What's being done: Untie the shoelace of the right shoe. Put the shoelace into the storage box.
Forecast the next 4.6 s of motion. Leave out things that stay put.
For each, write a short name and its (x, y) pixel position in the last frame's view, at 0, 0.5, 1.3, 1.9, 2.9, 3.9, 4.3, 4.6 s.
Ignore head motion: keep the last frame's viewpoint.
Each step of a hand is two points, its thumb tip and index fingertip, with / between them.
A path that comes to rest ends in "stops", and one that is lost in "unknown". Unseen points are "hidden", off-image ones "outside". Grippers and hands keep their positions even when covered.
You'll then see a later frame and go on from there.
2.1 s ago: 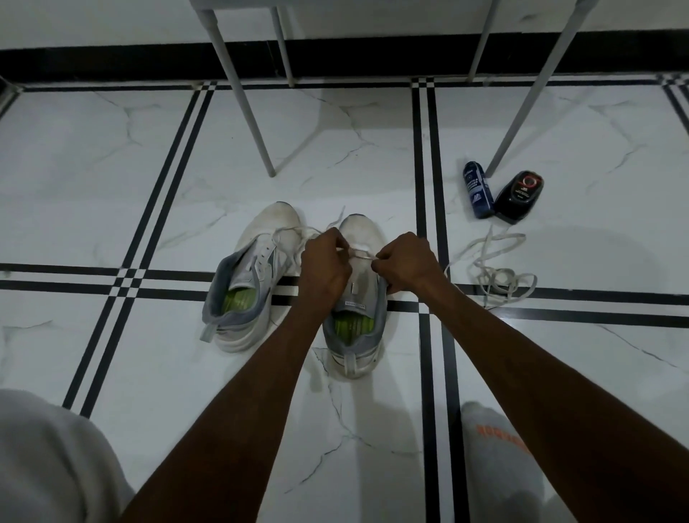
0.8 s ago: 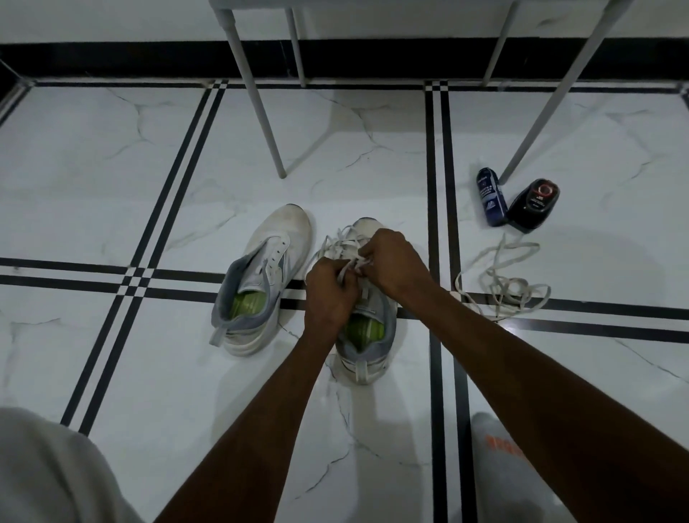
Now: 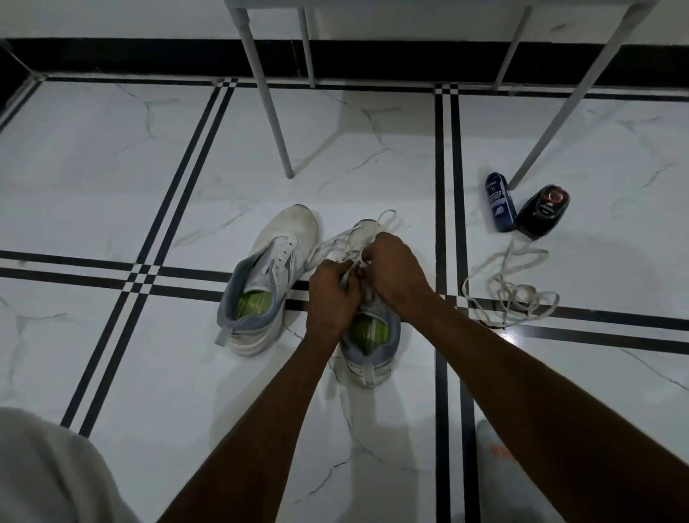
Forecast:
off-white shoelace: (350, 246) (392, 225) (358, 247) (539, 137) (523, 256) stops
clear plastic storage box: hidden hidden hidden outside outside outside outside (453, 103)
red plastic lid: hidden hidden hidden outside outside outside outside (468, 56)
white shoelace: hidden hidden hidden outside outside outside (459, 24) (453, 99)
left hand: (351, 274)/(357, 278) (346, 274)/(345, 264) (367, 270)/(356, 262) (436, 213)/(445, 219) (504, 134)/(499, 136) outside outside (416, 62)/(384, 19)
right hand: (365, 264)/(369, 264) (421, 216)/(418, 221) (368, 249)/(361, 243) (560, 129)/(547, 128) (523, 148)/(518, 147) outside outside (549, 51)/(547, 28)

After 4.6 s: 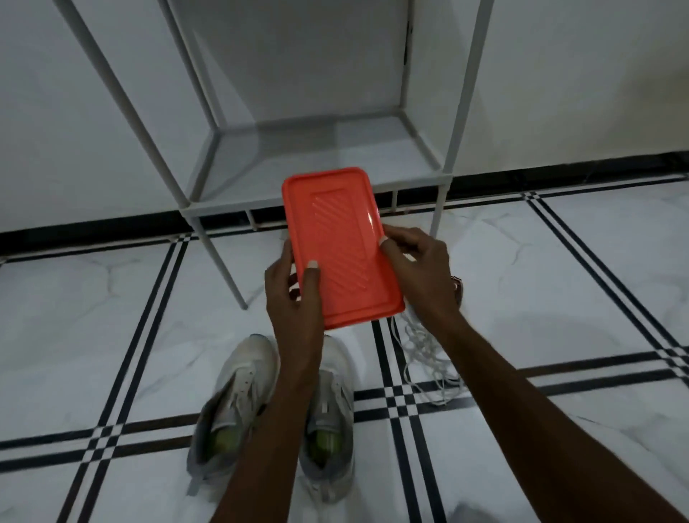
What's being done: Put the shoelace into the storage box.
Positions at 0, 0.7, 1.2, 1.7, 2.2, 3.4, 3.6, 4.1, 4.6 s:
off-white shoelace: (422, 350) (422, 350) (422, 350) (422, 350) (422, 350) (422, 350) (428, 359) (418, 361) (416, 336)
off-white shoelace: (433, 377) (433, 377) (433, 377) (433, 377) (433, 377) (433, 377) (439, 384) (430, 377) (416, 346)
clear plastic storage box: (344, 264) (372, 331) (380, 350) (353, 324) (341, 321) (348, 326) (351, 324) stops
red plastic lid: (341, 247) (370, 317) (375, 305) (299, 305) (287, 319) (290, 317) (296, 315) (307, 321) (308, 313)
white shoelace: (346, 256) (367, 320) (379, 357) (362, 333) (350, 335) (372, 412) (382, 407) stops
white shoelace: hidden hidden hidden (361, 337) (350, 339) (379, 414) (387, 416) stops
left hand: (310, 258)/(287, 236) (360, 314)/(343, 315) (354, 298)/(347, 296) (288, 320)/(285, 310) (271, 334)/(271, 324) (278, 331)/(277, 323) (283, 330)/(282, 320) (294, 336)/(293, 327) (295, 328)/(294, 317)
right hand: (385, 238)/(382, 224) (396, 313)/(395, 308) (404, 299)/(396, 302) (376, 331)/(365, 312) (359, 333)/(357, 329) (376, 420)/(369, 388) (410, 375)/(410, 369) (421, 377)/(422, 353) (424, 330)/(417, 325)

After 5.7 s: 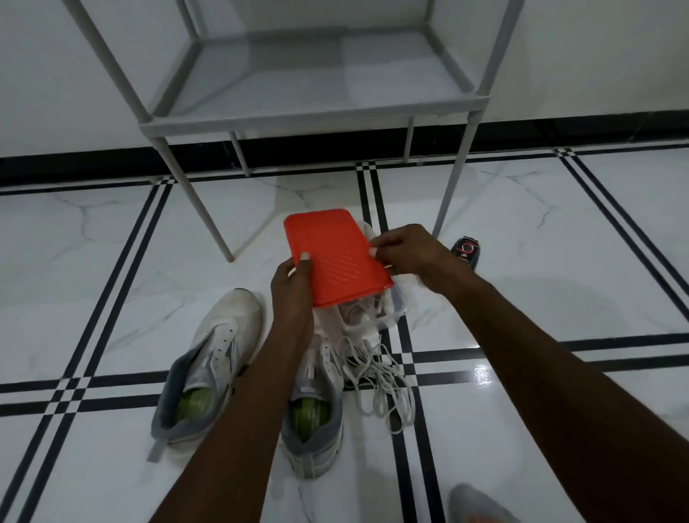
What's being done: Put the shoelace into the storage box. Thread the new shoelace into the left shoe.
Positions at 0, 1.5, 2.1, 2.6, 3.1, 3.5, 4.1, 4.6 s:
white and grey sneaker: (313, 401) (313, 401) (313, 401) (313, 401) (313, 401) (313, 401) (307, 380) (303, 356)
off-white shoelace: (364, 310) hidden hidden (392, 92) (374, 79) stops
off-white shoelace: (364, 313) hidden hidden (395, 83) (375, 79) (371, 84) stops
clear plastic storage box: (357, 302) (370, 266) (387, 181) (388, 84) (374, 70) stops
red plastic lid: (336, 257) (371, 244) (393, 137) outside outside outside hidden hidden
left hand: (306, 255)/(310, 257) (350, 267)/(333, 243) (350, 163)/(331, 132) outside (337, 27)/(354, 15) (302, 73)/(302, 56) (314, 334)/(301, 323) (297, 310)/(283, 303)
right hand: (372, 252)/(370, 250) (399, 259)/(405, 249) (432, 166)/(438, 165) outside (419, 19)/(412, 23) (424, 35)/(426, 9) (326, 342)/(331, 326) (354, 331)/(364, 308)

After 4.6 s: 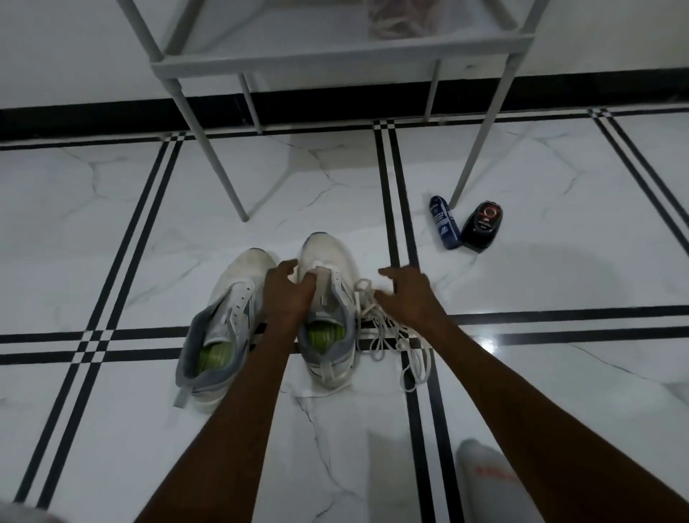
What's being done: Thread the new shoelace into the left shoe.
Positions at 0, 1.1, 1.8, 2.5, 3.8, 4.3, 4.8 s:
white and grey sneaker: (327, 311) (352, 317) stops
white and grey sneaker: (226, 327) (226, 327) (226, 327) (226, 327) (231, 327) (307, 331) (302, 338)
white shoelace: (390, 329) (440, 301) (433, 276) (413, 279) (409, 308) (374, 283) (367, 284)
white shoelace: (401, 343) (437, 323) (423, 317) stops
left hand: (314, 270)/(300, 263) (424, 251)/(419, 260) (404, 193)/(400, 222) (360, 213)/(358, 237) (232, 297)/(223, 291) (288, 295)/(290, 298) (280, 303)/(287, 300)
right hand: (371, 293)/(381, 271) (450, 278)/(447, 268) (431, 231)/(421, 239) (413, 244)/(408, 231) (352, 248)/(344, 242) (304, 288)/(299, 289) (302, 294)/(299, 297)

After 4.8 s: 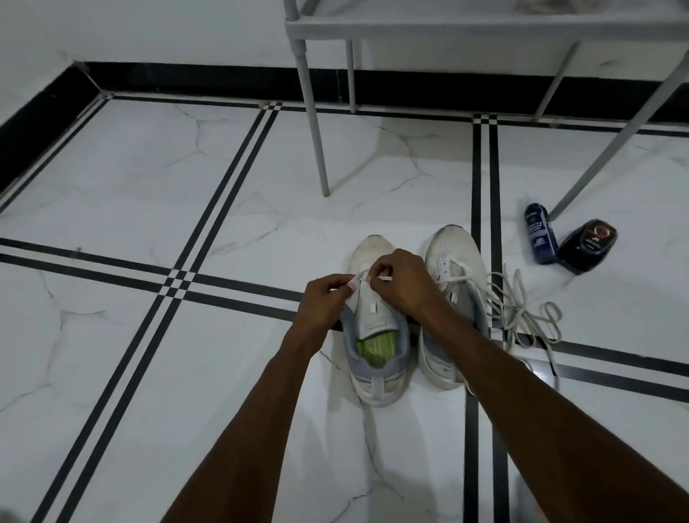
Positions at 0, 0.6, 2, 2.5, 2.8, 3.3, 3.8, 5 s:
white shoelace: (458, 280) (437, 283) (351, 284) (364, 269) (363, 220) (329, 240) (315, 278) (297, 281)
left hand: (353, 282)/(359, 281) (353, 276)/(351, 282) (337, 280)/(343, 278) (363, 252)/(356, 237) (339, 224)/(344, 230) (273, 228)/(261, 220) (310, 230)/(313, 238) (358, 262)/(364, 258)
right hand: (377, 277)/(373, 280) (363, 282)/(362, 286) (371, 281)/(372, 287) (382, 254)/(395, 263) (409, 213)/(414, 218) (391, 222)/(398, 227) (395, 229)/(402, 233) (379, 295)/(397, 289)

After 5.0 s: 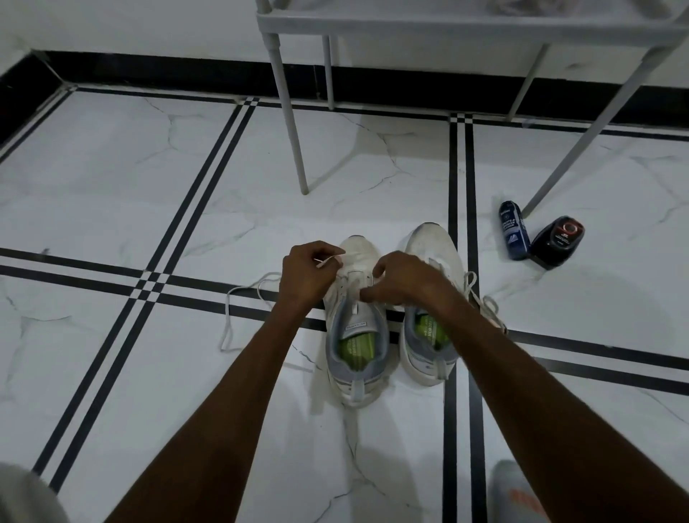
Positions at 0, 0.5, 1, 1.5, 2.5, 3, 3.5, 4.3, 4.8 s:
white and grey sneaker: (357, 321) (335, 322) stops
white shoelace: (274, 280) (260, 286) (259, 289) (257, 290) (291, 277) (341, 273) (332, 273) (327, 274) (327, 272)
left hand: (337, 260)/(342, 256) (331, 274)/(333, 275) (333, 279)/(334, 280) (334, 277)/(335, 280) (338, 281)/(341, 298) (337, 280)/(339, 296) (337, 281)/(336, 298) (314, 271)/(310, 287) (314, 272)/(310, 284)
right hand: (358, 294)/(376, 286) (351, 279)/(345, 281) (356, 283)/(345, 278) (355, 283)/(345, 279) (366, 248)/(363, 233) (400, 212)/(404, 190) (389, 233)/(393, 241) (359, 263)/(355, 274) (346, 266)/(349, 275)

